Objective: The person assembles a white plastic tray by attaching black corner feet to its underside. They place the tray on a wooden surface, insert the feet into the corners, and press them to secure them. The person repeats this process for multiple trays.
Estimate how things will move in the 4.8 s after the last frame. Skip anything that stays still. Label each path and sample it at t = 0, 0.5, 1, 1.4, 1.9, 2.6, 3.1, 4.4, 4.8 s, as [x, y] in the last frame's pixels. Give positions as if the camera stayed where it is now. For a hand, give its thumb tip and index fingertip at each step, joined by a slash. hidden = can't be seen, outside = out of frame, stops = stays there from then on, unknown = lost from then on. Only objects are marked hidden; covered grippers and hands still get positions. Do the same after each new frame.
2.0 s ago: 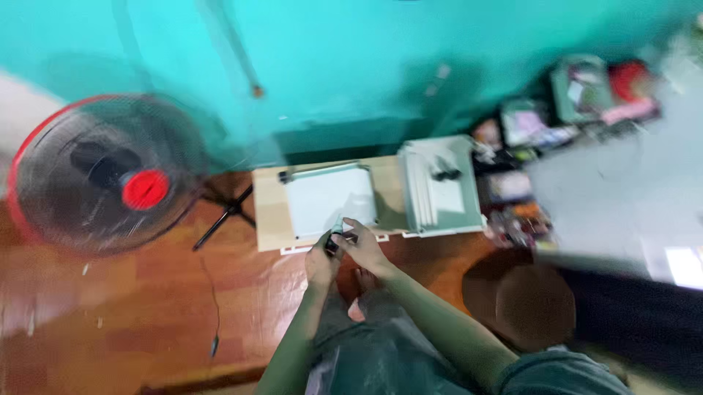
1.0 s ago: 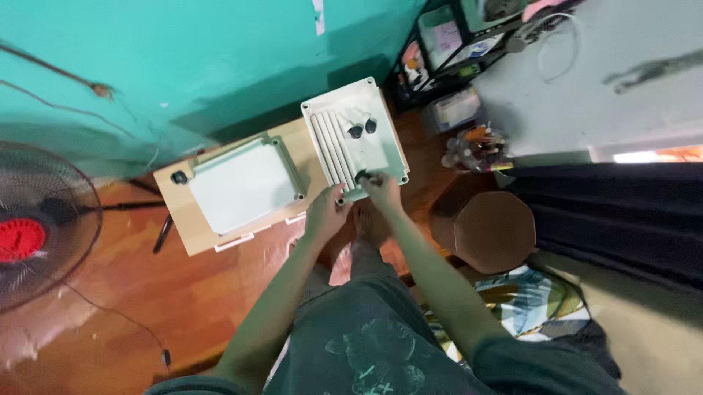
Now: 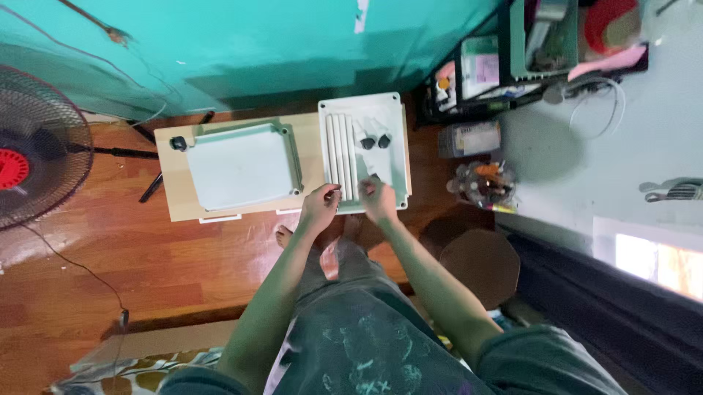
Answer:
left hand: [338, 194]/[338, 187] [240, 197]/[243, 192] [161, 178]/[158, 169] [156, 146]/[150, 126] [162, 135]/[143, 129] [167, 148]/[172, 134] [161, 132]/[152, 126] [162, 129]/[155, 141] [159, 146]/[150, 140]
right hand: [361, 188]/[361, 186] [253, 197]/[253, 190] [185, 164]/[182, 134] [178, 157]/[173, 128] [173, 156]/[168, 126] stops

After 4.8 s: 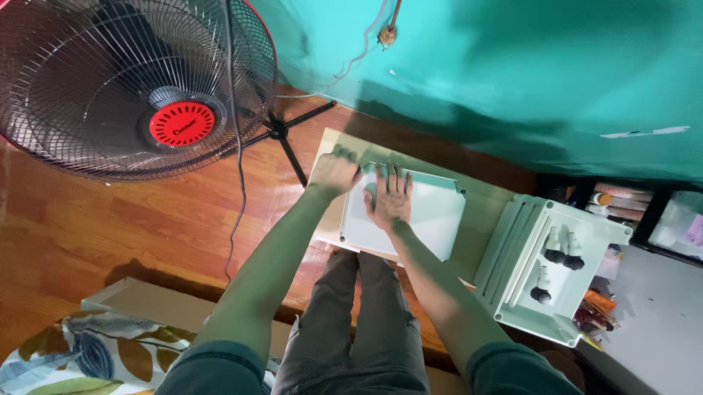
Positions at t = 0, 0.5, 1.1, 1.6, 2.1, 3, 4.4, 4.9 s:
black caster foot with white stem: [357, 169] [354, 169] [355, 164] [354, 169] [356, 166] [354, 170] [535, 305] [568, 325]
left hand: [361, 175]/[352, 163] [351, 182]/[363, 166] [350, 182]/[364, 159] [362, 178]/[349, 163] [359, 179]/[362, 173] [361, 177]/[348, 172] [545, 326]/[523, 314] [572, 352]/[587, 341]
right hand: [366, 194]/[379, 165] [366, 194]/[379, 165] [366, 194]/[379, 165] [365, 192]/[378, 164] [365, 193]/[378, 164] [364, 192]/[377, 164] [551, 322]/[535, 311] [579, 333]/[576, 326]

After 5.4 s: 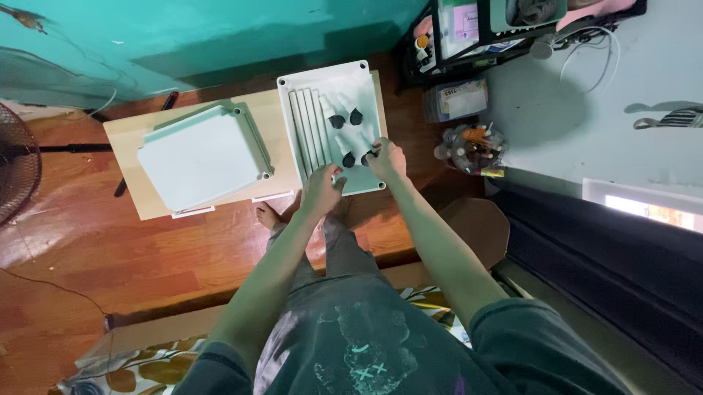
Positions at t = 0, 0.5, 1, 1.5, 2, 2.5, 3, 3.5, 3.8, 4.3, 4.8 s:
white plastic tray: [204, 158] [204, 158] [204, 158] [204, 158] [200, 155] [180, 168] [190, 162] [188, 181] [189, 169] [226, 149] [309, 152]
left hand: [345, 178]/[340, 171] [346, 177]/[342, 170] [305, 173]/[305, 170] [183, 199]/[194, 199] [152, 180]/[167, 181] [101, 197]/[117, 184] [64, 212]/[92, 194] [107, 217]/[106, 198] [123, 215]/[118, 209] [199, 230]/[188, 218] [225, 208]/[245, 204]
right hand: [368, 157]/[376, 145] [368, 151]/[372, 144] [321, 174]/[321, 170] [231, 167]/[232, 165] [239, 150]/[256, 143] [244, 171]/[253, 159] [297, 146]/[292, 133] [271, 171]/[265, 143] [302, 175]/[321, 142] [250, 219]/[262, 202] [347, 212]/[348, 196]

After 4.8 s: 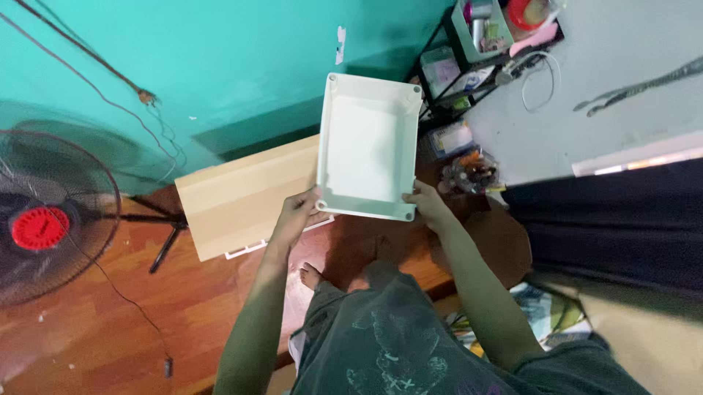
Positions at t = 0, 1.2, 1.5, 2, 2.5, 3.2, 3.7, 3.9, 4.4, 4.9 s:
left hand: [314, 191]/[325, 192] [338, 199]/[337, 195] [340, 199]/[337, 194] [344, 202]/[344, 205] [334, 204]/[330, 201] [269, 252]/[277, 251] [263, 259]/[273, 261] [254, 258]/[266, 252] stops
right hand: [402, 196]/[398, 186] [404, 187]/[403, 178] [412, 183]/[407, 170] [413, 184]/[409, 174] [408, 176]/[405, 164] [344, 225]/[338, 218] [325, 231]/[318, 226] [321, 230]/[316, 224] [324, 236]/[318, 233] [321, 241]/[314, 237]

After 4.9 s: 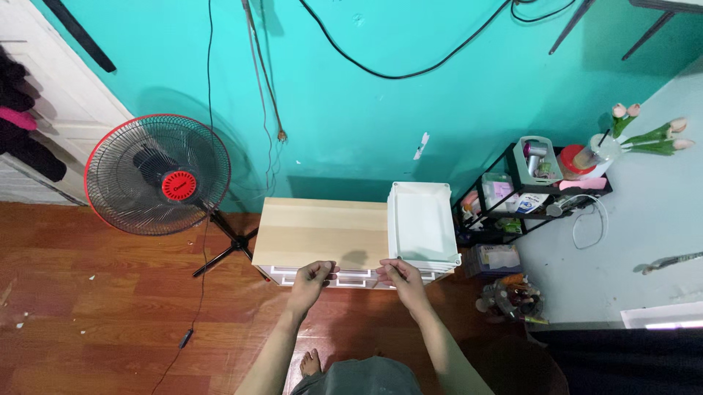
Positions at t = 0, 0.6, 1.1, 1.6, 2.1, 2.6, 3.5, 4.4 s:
left hand: [328, 264]/[335, 266] [327, 264]/[335, 265] [326, 265]/[334, 266] [326, 266]/[333, 268] [330, 275]/[334, 270] [338, 269]/[336, 282] [408, 249]/[411, 254] [397, 265]/[391, 262]
right hand: [388, 265]/[381, 263] [387, 263]/[380, 263] [386, 265]/[379, 263] [386, 265]/[379, 264] [389, 268]/[381, 266] [409, 288]/[406, 284] [471, 264]/[466, 263] [456, 271]/[459, 270]

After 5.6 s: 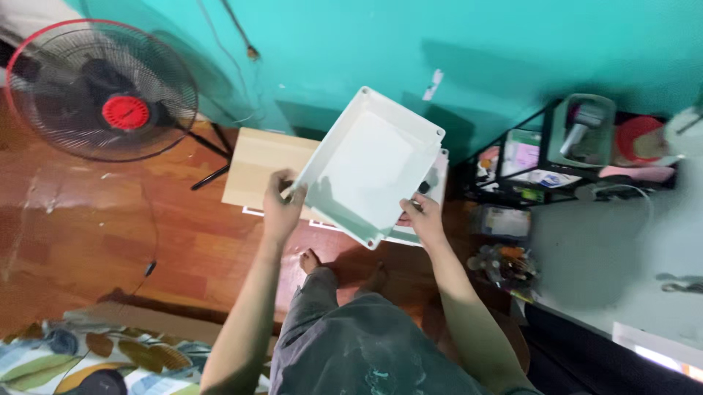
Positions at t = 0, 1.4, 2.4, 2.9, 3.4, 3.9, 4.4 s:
white plastic tray: [369, 167] [313, 176] [316, 171] [313, 176] [305, 165] [307, 176] [316, 178]
left hand: [303, 185]/[291, 172] [229, 164]/[248, 155] [237, 162]/[245, 157] [240, 174]/[244, 164] [228, 171]/[242, 164] [264, 197]/[268, 187] [279, 197]/[278, 181]
right hand: [402, 201]/[398, 200] [393, 198]/[381, 192] [391, 191]/[380, 183] [381, 193]/[371, 186] [381, 176]/[374, 173] [345, 195]/[355, 183] [347, 202]/[353, 194]

